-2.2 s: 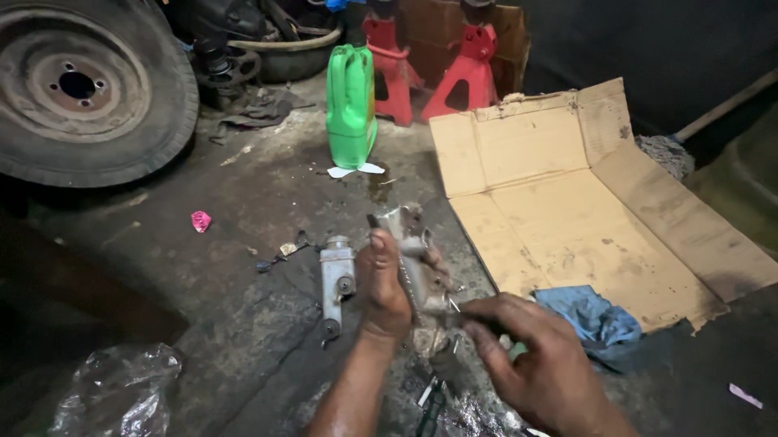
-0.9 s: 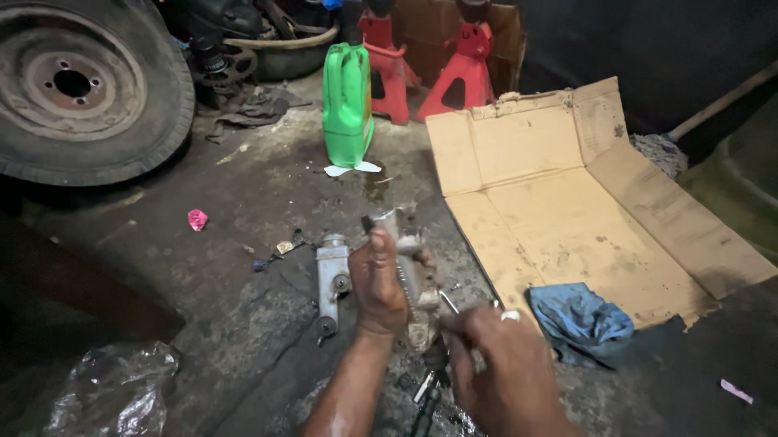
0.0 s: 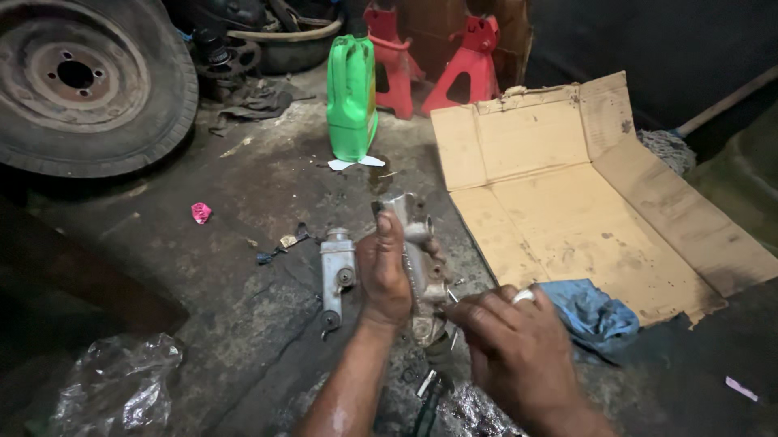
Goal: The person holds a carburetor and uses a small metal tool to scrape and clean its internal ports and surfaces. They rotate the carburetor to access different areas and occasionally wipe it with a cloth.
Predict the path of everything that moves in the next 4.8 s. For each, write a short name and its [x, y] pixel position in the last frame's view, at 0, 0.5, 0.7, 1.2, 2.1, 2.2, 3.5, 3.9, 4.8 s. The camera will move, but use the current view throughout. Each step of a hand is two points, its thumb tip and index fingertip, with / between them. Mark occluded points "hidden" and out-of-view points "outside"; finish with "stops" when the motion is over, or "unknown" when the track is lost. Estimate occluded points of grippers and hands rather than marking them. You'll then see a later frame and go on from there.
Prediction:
silver cast metal cylinder body (carburetor): [421, 272] [418, 269] [416, 267] [414, 269] [401, 266] [398, 267] [395, 271] [395, 277] [404, 285]
small flat metal scraper blade: [442, 312] [453, 308] [436, 339] [454, 313] [461, 306] [455, 316] [478, 299] [468, 305] [450, 319]
left hand: [378, 219]/[424, 235] [363, 214]/[423, 235] [360, 214]/[421, 236] [361, 218]/[422, 241] [336, 228]/[396, 232] [334, 229]/[390, 230] [335, 225]/[402, 250] [333, 218]/[402, 257] [350, 221]/[413, 272]
right hand: [472, 332]/[454, 318] [455, 320]/[458, 302] [430, 349]/[439, 322] [451, 329]/[451, 314] [455, 311]/[459, 296] [447, 316]/[450, 303] [478, 297]/[469, 281] [481, 318]/[456, 295] [471, 324]/[451, 316]

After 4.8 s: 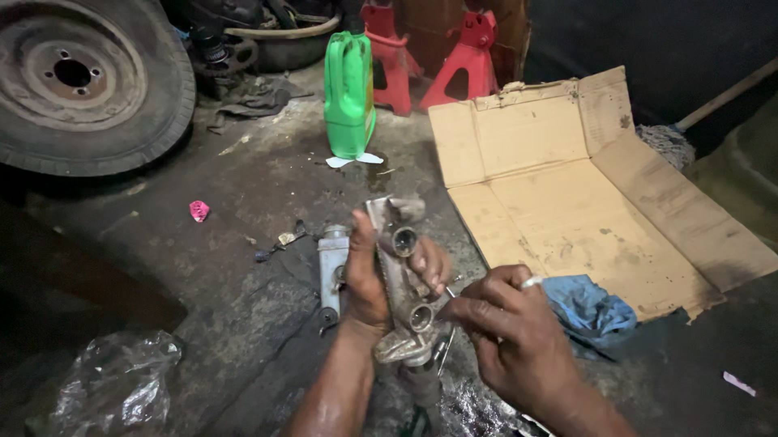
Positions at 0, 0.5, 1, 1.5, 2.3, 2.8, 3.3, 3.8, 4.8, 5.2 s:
silver cast metal cylinder body (carburetor): [401, 282] [396, 276] [468, 241] [460, 249] [425, 235] [440, 237] [450, 245] [447, 252] [440, 247] [451, 252]
small flat metal scraper blade: [447, 316] [486, 306] [516, 305] [529, 266] [493, 328] [532, 274] [510, 283] [500, 295] [514, 283] [491, 294]
left hand: [347, 217]/[410, 268] [327, 221]/[397, 259] [448, 231]/[487, 231] [448, 238]/[472, 242] [418, 229]/[434, 221] [443, 239]/[443, 216] [437, 235]/[451, 221] [438, 242]/[443, 219] [426, 237]/[445, 219] [442, 242]/[456, 220]
right hand: [468, 320]/[448, 313] [461, 301]/[461, 299] [462, 306]/[469, 314] [536, 269]/[520, 252] [509, 337]/[502, 331] [527, 276]/[546, 257] [505, 286]/[514, 272] [485, 291]/[498, 287] [496, 279]/[511, 279] [476, 288]/[484, 288]

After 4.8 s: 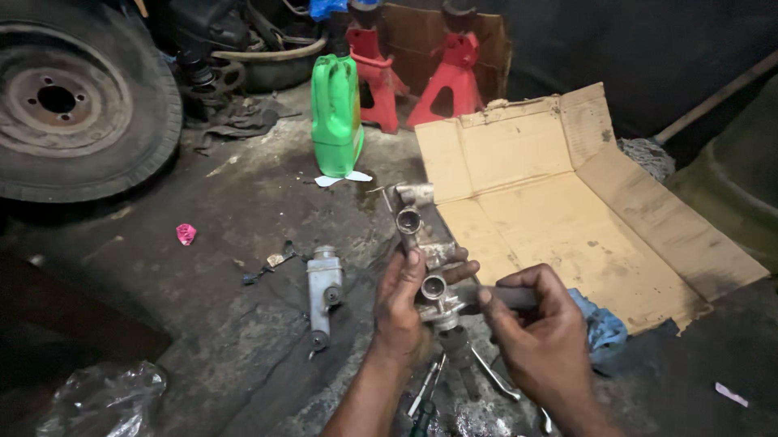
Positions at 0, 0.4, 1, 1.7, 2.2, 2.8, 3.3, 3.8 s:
silver cast metal cylinder body (carburetor): [427, 265] [437, 269] [434, 257] [422, 257] [422, 259] [423, 261] [411, 251] [396, 244]
small flat metal scraper blade: [501, 299] [479, 310] [473, 291] [469, 288] [457, 294] [448, 301] [473, 281] [478, 267]
left hand: [412, 255]/[431, 236] [428, 260]/[442, 238] [432, 263]/[432, 235] [414, 243]/[427, 229] [404, 248]/[423, 230] [413, 251]/[426, 234] [395, 244]/[412, 232] [376, 248]/[400, 236]
right hand: [484, 295]/[498, 294] [464, 304]/[472, 304] [470, 294]/[490, 293] [477, 298]/[478, 280] [463, 294]/[463, 285] [451, 299]/[455, 292] [478, 284]/[478, 282] [482, 278]/[483, 273]

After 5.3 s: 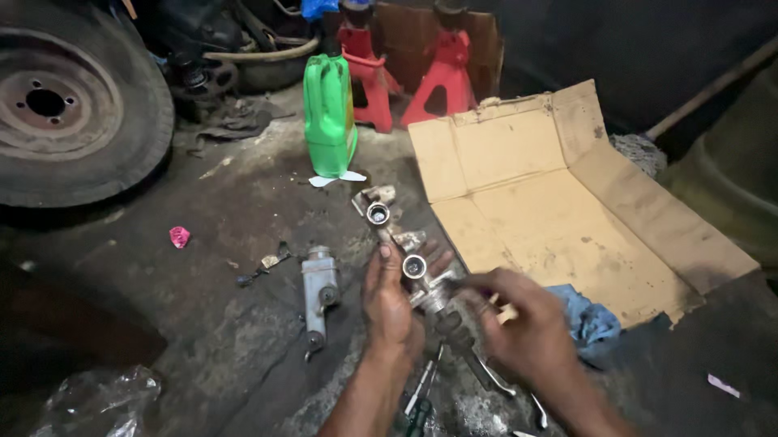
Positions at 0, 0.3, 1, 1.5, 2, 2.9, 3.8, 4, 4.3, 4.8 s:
silver cast metal cylinder body (carburetor): [404, 249] [402, 252] [421, 256] [403, 250] [407, 243] [421, 255] [438, 260] [451, 262] [436, 254] [439, 255]
small flat metal scraper blade: [462, 286] [461, 290] [441, 307] [467, 298] [468, 283] [466, 289] [466, 292] [474, 286] [472, 283] [483, 291]
left hand: [383, 242]/[405, 230] [383, 247]/[407, 240] [415, 252]/[419, 248] [388, 242]/[410, 242] [387, 242]/[421, 240] [407, 242]/[415, 225] [434, 260]/[430, 231] [447, 262]/[439, 227] [433, 251]/[428, 220] [436, 239]/[440, 228]
right hand: [461, 287]/[460, 273] [463, 287]/[461, 278] [465, 318]/[448, 303] [463, 306]/[456, 291] [471, 298]/[473, 287] [480, 302]/[475, 279] [462, 306]/[463, 300] [482, 301]/[478, 282] [480, 297]/[479, 279] [489, 297]/[482, 292]

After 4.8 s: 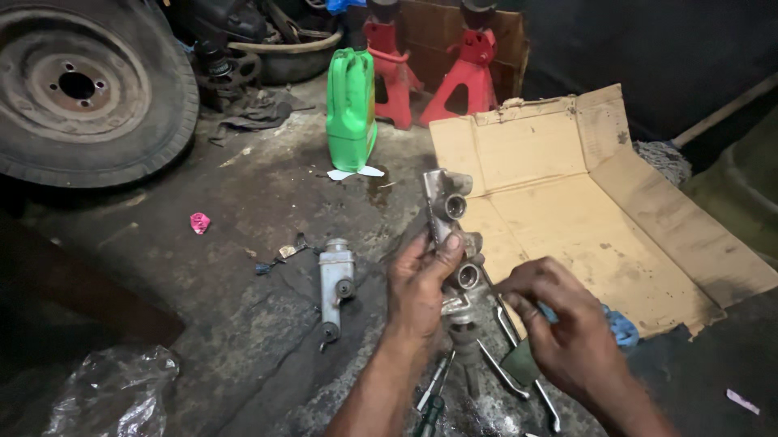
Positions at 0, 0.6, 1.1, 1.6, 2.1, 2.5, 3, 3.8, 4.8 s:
silver cast metal cylinder body (carburetor): [459, 252] [457, 258] [463, 265] [461, 271] [464, 276] [441, 295] [444, 279] [428, 286] [412, 278]
small flat metal scraper blade: [503, 291] [479, 297] [485, 302] [482, 289] [489, 313] [478, 314] [477, 316] [480, 343] [453, 326]
left hand: [458, 237]/[462, 226] [443, 235]/[467, 245] [448, 245]/[478, 255] [453, 253]/[478, 267] [457, 257]/[474, 268] [436, 237]/[450, 251] [414, 224]/[449, 226] [389, 235]/[422, 247] [352, 222]/[401, 223]
right hand: [509, 298]/[502, 292] [490, 308]/[489, 295] [500, 314]/[485, 288] [511, 320]/[490, 288] [501, 323]/[492, 298] [493, 323]/[488, 307] [508, 343]/[481, 310] [469, 344]/[473, 347] [469, 346]/[460, 332]

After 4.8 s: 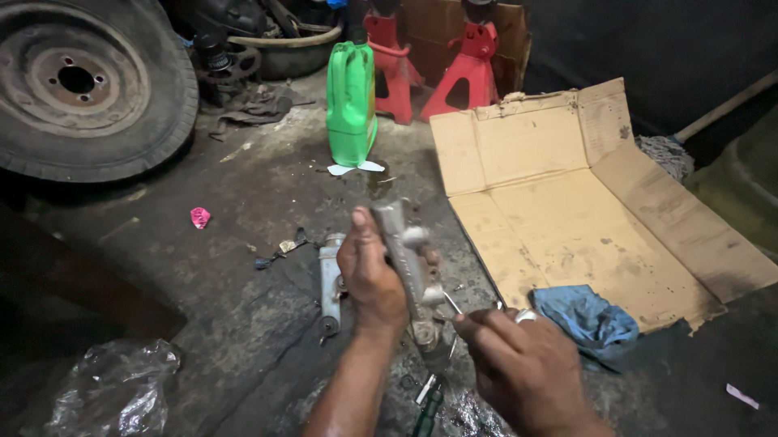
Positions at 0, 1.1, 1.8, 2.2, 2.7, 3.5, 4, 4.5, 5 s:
silver cast metal cylinder body (carburetor): [411, 272] [427, 267] [436, 267] [444, 273] [438, 268] [414, 270] [403, 276] [407, 281] [402, 277]
small flat metal scraper blade: [452, 319] [443, 322] [472, 305] [458, 317] [496, 297] [466, 327] [466, 302] [451, 307] [449, 309]
left hand: [351, 216]/[401, 216] [383, 220]/[424, 212] [442, 217]/[427, 198] [459, 228]/[444, 226] [447, 228]/[435, 220] [398, 217]/[395, 214] [378, 217]/[379, 213] stops
right hand: [468, 340]/[459, 325] [481, 342]/[453, 320] [502, 313]/[487, 298] [487, 336]/[460, 315] [520, 306]/[506, 292] [485, 339]/[478, 320] [476, 317]/[468, 301] [471, 330]/[457, 309] [476, 323]/[471, 313]

